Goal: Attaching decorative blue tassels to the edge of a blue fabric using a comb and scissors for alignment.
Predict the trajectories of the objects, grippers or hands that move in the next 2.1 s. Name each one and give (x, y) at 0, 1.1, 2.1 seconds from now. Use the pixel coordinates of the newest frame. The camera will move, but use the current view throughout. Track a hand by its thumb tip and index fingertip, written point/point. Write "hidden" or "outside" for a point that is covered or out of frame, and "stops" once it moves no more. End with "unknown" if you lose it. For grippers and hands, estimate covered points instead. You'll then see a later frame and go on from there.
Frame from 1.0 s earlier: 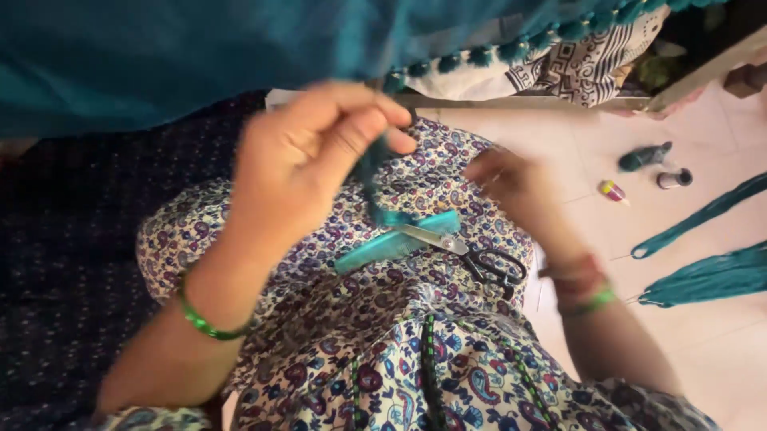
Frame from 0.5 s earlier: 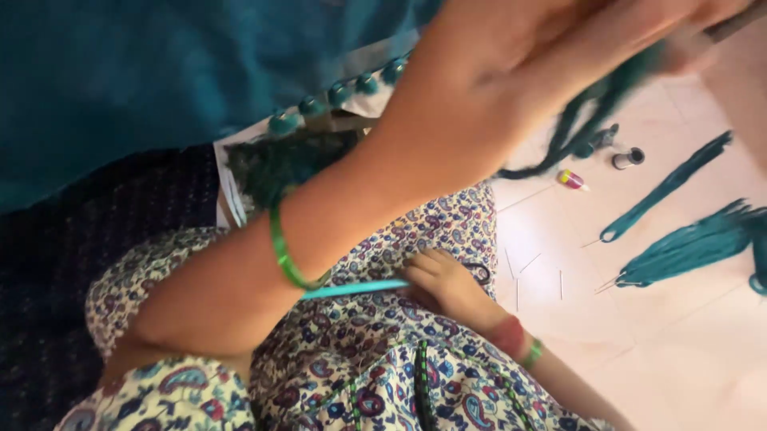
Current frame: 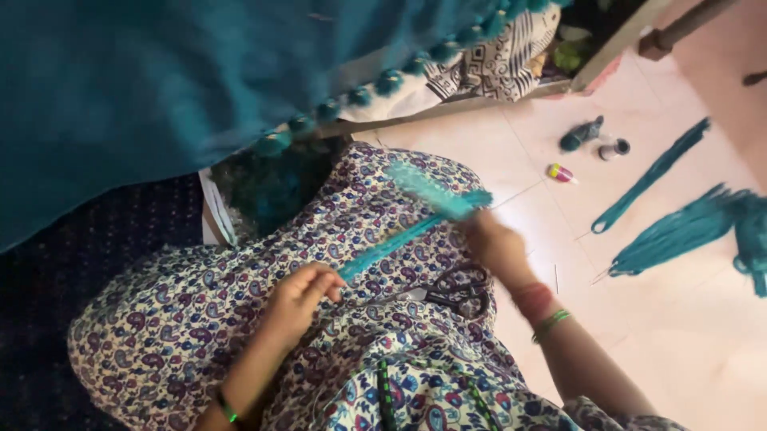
turquoise plastic comb: (431, 193) (452, 166) (447, 167)
teal thread bundle: (398, 242) (386, 244) (381, 237)
left hand: (331, 278)/(339, 283) (292, 290)/(300, 295) (281, 290)/(290, 289)
right hand: (472, 234)/(478, 222) (488, 211)/(489, 202) (485, 212)/(489, 203)

